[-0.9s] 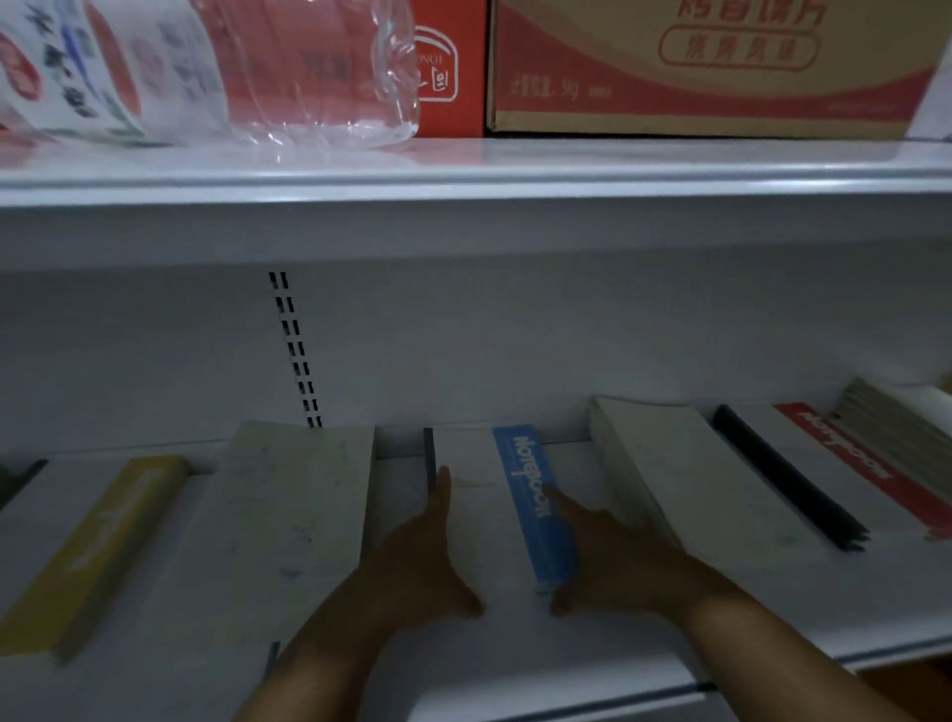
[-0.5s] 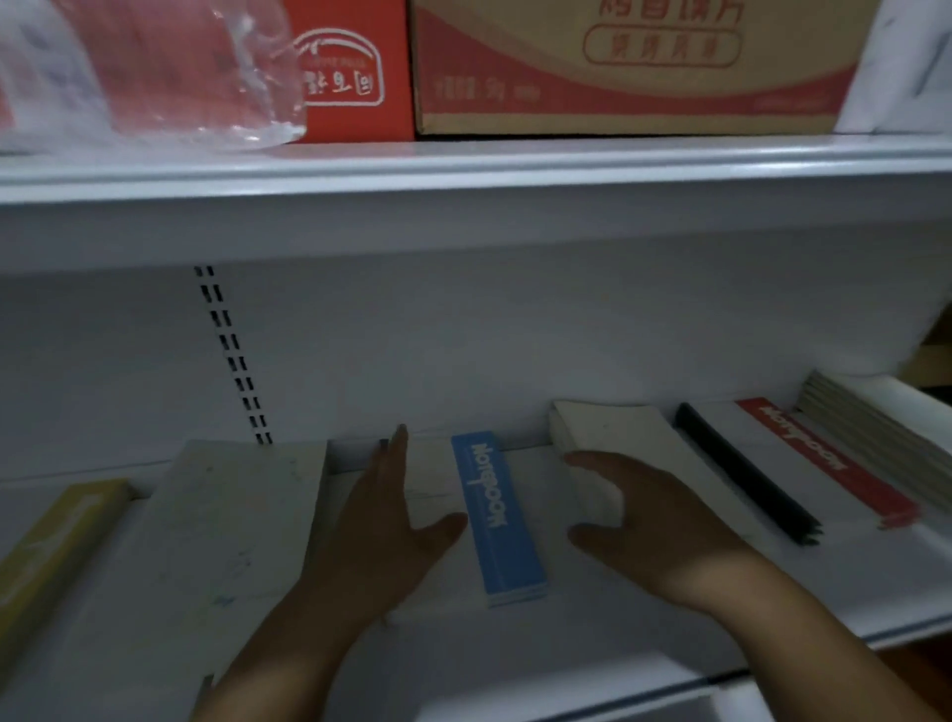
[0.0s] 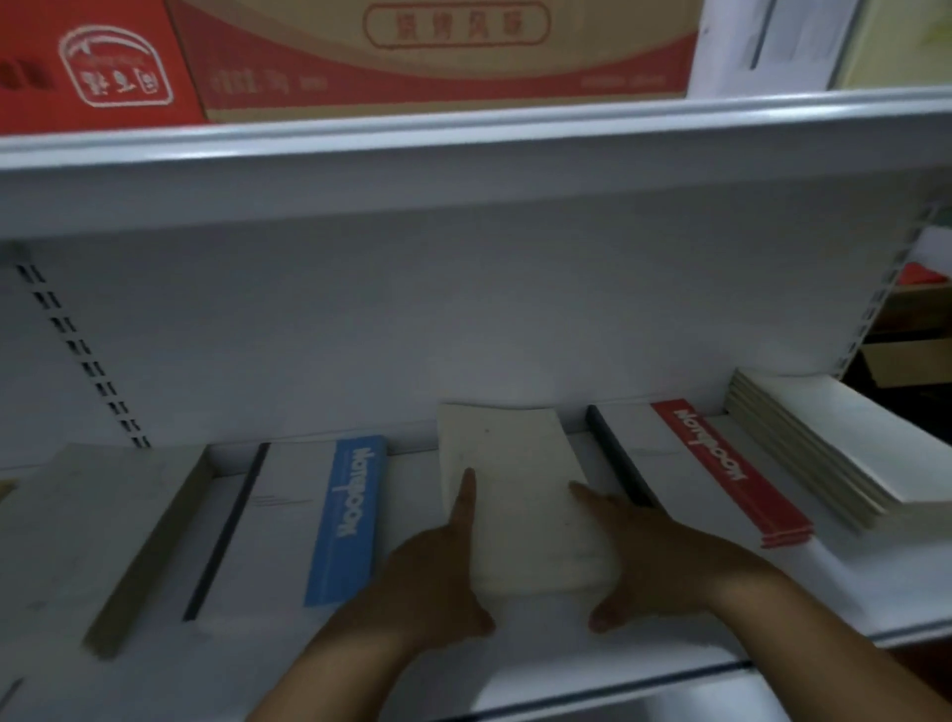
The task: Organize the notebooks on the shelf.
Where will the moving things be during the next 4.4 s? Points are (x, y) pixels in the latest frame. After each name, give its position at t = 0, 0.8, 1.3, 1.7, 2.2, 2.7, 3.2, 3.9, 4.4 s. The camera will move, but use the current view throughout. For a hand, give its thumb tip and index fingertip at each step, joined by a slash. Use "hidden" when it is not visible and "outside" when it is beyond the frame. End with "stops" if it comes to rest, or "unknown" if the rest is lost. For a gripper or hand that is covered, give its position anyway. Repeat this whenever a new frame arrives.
thick cream notebook stack: (524, 499) (528, 490) (510, 488) (505, 486) (500, 489) (508, 487) stops
left hand: (500, 622)/(472, 460) (478, 446)/(483, 464) (444, 442)/(463, 459) (505, 544)/(438, 458) (445, 585)/(449, 450) (560, 525)/(524, 388) (702, 570)/(651, 438) (694, 557)/(651, 421) (657, 434)/(656, 451)
right hand: (582, 626)/(570, 472) (563, 460)/(555, 458) (555, 473)/(531, 457) (557, 603)/(548, 470) (559, 591)/(537, 467) (626, 550)/(622, 418) (772, 551)/(713, 449) (773, 542)/(715, 438) (731, 457)/(729, 464)

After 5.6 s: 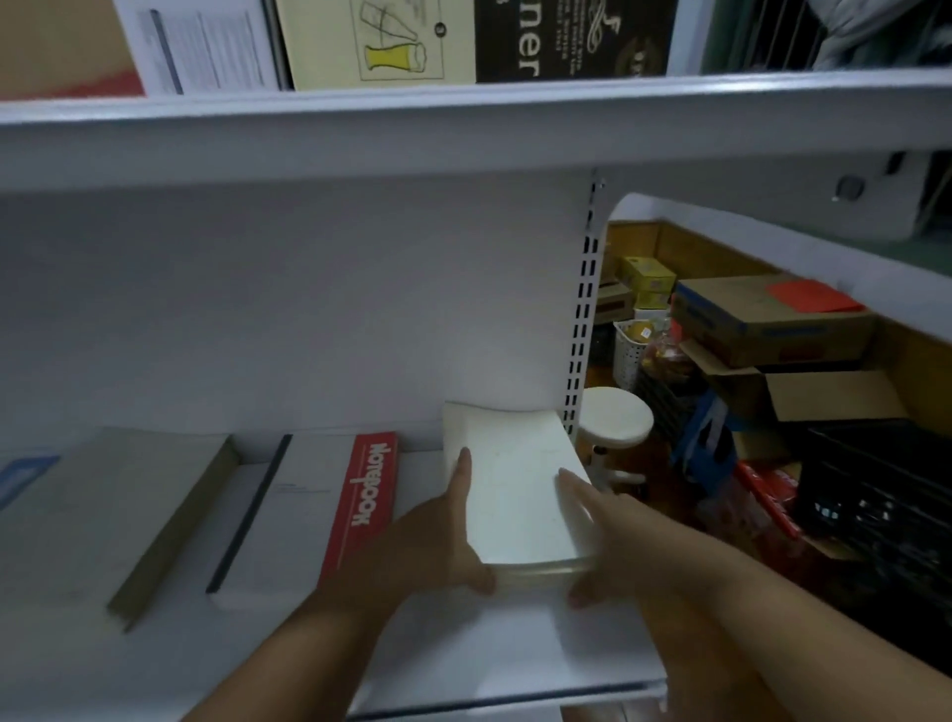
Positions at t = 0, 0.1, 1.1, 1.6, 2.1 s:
right hand: (563, 599)/(558, 469) (567, 594)/(551, 471) (572, 577)/(575, 462) (566, 479)/(557, 476) (579, 446)/(577, 465)

